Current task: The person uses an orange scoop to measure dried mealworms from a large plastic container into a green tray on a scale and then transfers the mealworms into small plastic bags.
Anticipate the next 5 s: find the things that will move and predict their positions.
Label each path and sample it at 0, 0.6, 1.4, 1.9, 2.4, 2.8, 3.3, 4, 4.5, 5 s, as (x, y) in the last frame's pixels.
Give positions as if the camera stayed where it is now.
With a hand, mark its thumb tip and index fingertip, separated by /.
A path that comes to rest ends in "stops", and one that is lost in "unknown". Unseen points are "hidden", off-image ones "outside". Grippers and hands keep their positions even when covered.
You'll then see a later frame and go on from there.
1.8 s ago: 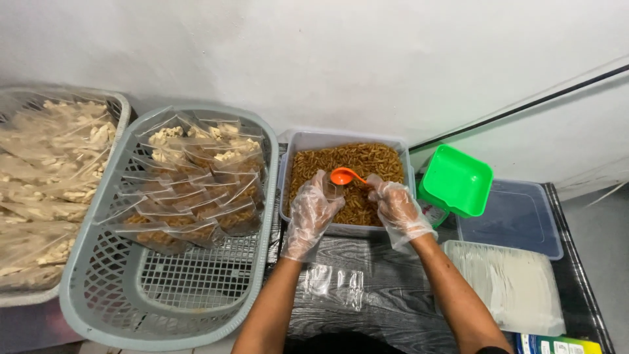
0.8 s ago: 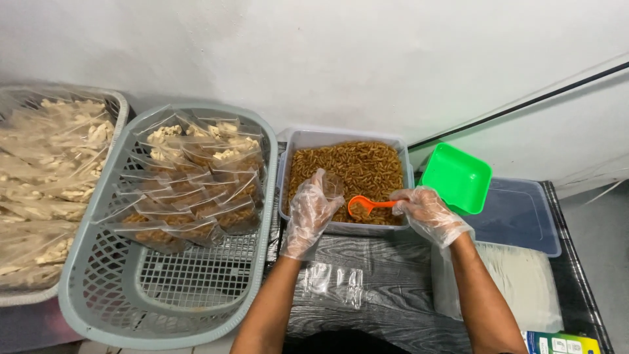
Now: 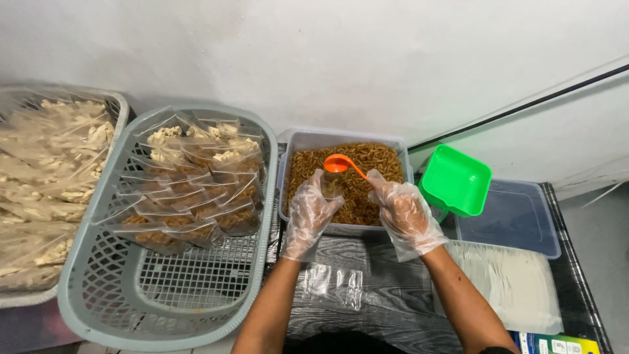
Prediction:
orange plastic scoop: (347, 161) (309, 157) (357, 195) (366, 165) (344, 153) (302, 182) (354, 196) (358, 166) (348, 156) (352, 182)
right hand: (375, 194)/(367, 188) (335, 184)/(338, 179) (380, 199)/(371, 192) (398, 188)/(389, 176) (361, 179)/(361, 174) (329, 193)/(331, 193) (377, 198)/(368, 194) (391, 183)/(381, 173) (374, 181)/(368, 179) (339, 203)/(340, 198)

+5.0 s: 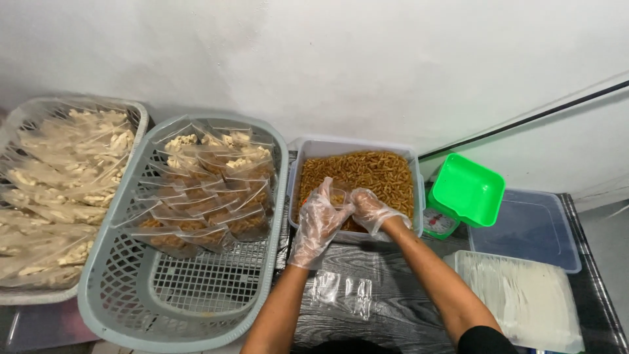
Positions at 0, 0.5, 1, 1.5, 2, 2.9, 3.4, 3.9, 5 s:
orange plastic scoop: (359, 195) (362, 213) (383, 186) (353, 172) (358, 189) (311, 190) (369, 208) (383, 204) (362, 208)
right hand: (349, 211)/(350, 207) (386, 210)/(376, 207) (410, 196)/(404, 188) (385, 209)/(369, 195) (377, 203)/(372, 195) (335, 205)/(339, 198) (385, 212)/(375, 208) (407, 201)/(398, 196) (374, 211)/(371, 204)

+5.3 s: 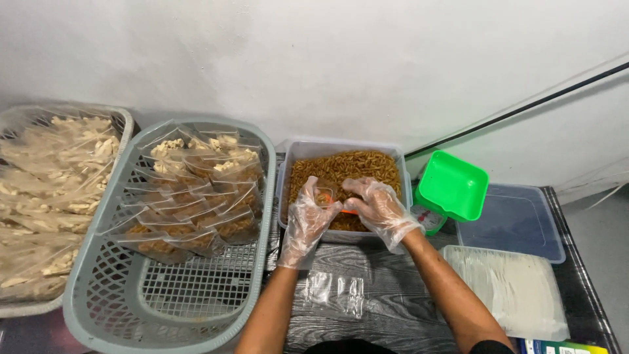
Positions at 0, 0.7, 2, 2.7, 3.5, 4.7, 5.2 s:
small clear plastic bag of mealworms: (324, 197) (336, 193) (361, 202) (358, 212) (352, 216) (352, 213) (350, 219)
left hand: (340, 202)/(314, 177) (351, 220)/(325, 181) (328, 219)/(324, 215) (326, 227)/(326, 225) (323, 225)/(328, 221) (333, 237)/(328, 228) (323, 219)/(323, 212)
right hand: (345, 200)/(342, 187) (343, 195)/(347, 197) (388, 182)/(388, 191) (384, 192)/(385, 202) (376, 196)/(378, 206) (388, 189)/(383, 198) (386, 190)/(381, 200)

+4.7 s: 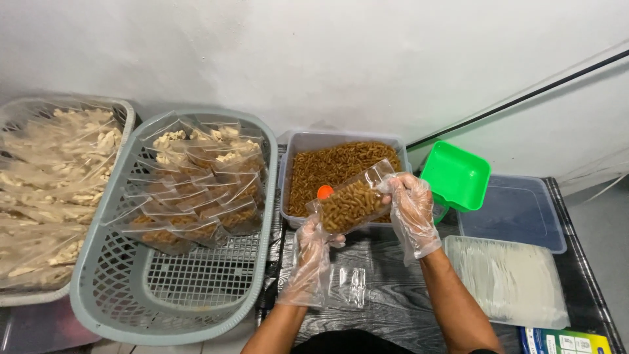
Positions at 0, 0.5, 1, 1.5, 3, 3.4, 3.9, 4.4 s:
small clear plastic bag of mealworms: (353, 202) (351, 207) (351, 211) (348, 224) (427, 176) (459, 161) (457, 167) (455, 166)
left hand: (334, 225)/(329, 216) (324, 208)/(324, 201) (322, 228)/(323, 208) (379, 241)/(359, 209) (425, 164)/(428, 161) (446, 152)/(456, 139) (458, 156)/(458, 148) (406, 178)/(402, 158)
right hand: (389, 177)/(384, 186) (386, 178)/(382, 188) (366, 185)/(367, 193) (351, 211)/(354, 202) (448, 169)/(446, 164) (475, 149)/(478, 144) (472, 161)/(478, 149) (476, 172)/(489, 154)

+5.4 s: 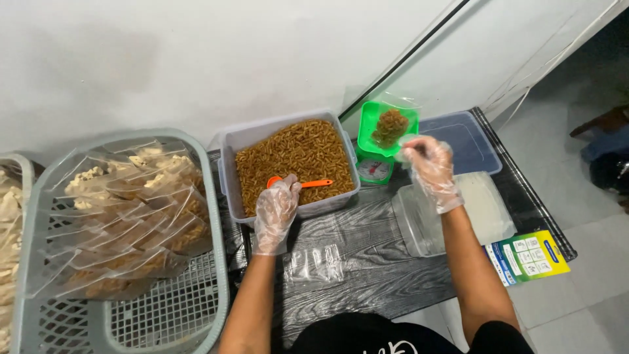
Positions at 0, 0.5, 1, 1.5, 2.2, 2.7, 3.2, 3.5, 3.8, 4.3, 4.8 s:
small clear plastic bag of mealworms: (391, 125) (391, 125) (391, 125) (383, 125) (389, 119) (319, 184) (320, 207) (319, 205) (320, 205) (317, 204) (304, 175)
left hand: (298, 186)/(296, 180) (296, 189)/(293, 187) (296, 190)/(293, 190) (298, 188)/(295, 186) (301, 188)/(295, 185) (341, 197)/(330, 162) (320, 205)/(330, 198) (321, 199)/(323, 196) (325, 195)/(326, 198) (319, 208)/(331, 202) (327, 188)/(314, 173)
right hand: (403, 150)/(406, 143) (306, 192)/(302, 188) (297, 190)/(308, 194) (377, 125)/(377, 112) (406, 105)/(406, 102) (329, 153)/(328, 152) (300, 168)/(299, 171) (301, 171)/(299, 173) (305, 177)/(306, 179) (302, 169)/(302, 174) (306, 151)/(310, 152)

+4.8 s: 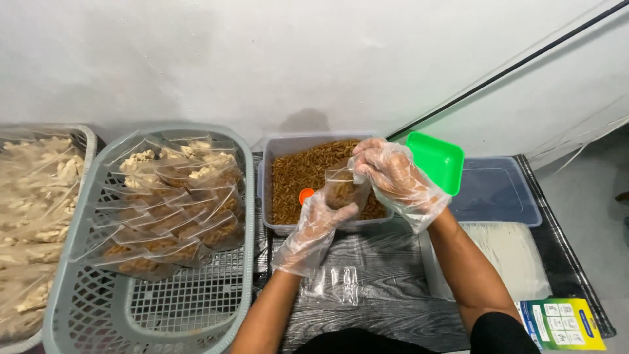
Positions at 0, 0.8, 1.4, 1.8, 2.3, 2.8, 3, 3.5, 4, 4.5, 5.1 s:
small clear plastic bag of mealworms: (344, 191) (433, 144) (433, 152) (433, 152) (432, 152) (435, 152) (433, 151) (431, 154) (436, 155) (360, 228) (329, 259)
left hand: (368, 209)/(356, 191) (329, 208)/(327, 198) (328, 208)/(326, 199) (327, 208)/(326, 200) (327, 210)/(325, 204) (326, 211)/(325, 203) (328, 210)/(326, 203) (328, 209)/(325, 203) (328, 210)/(326, 204) (351, 234)/(343, 212) (321, 256)/(321, 251)
right hand: (354, 169)/(356, 170) (458, 121)/(460, 127) (459, 133)/(477, 119) (461, 142)/(477, 129) (463, 140)/(463, 138) (463, 133)/(463, 132) (460, 138)/(458, 138) (455, 144)/(463, 138) (458, 138)/(460, 135) (377, 214)/(377, 214) (337, 251)/(339, 247)

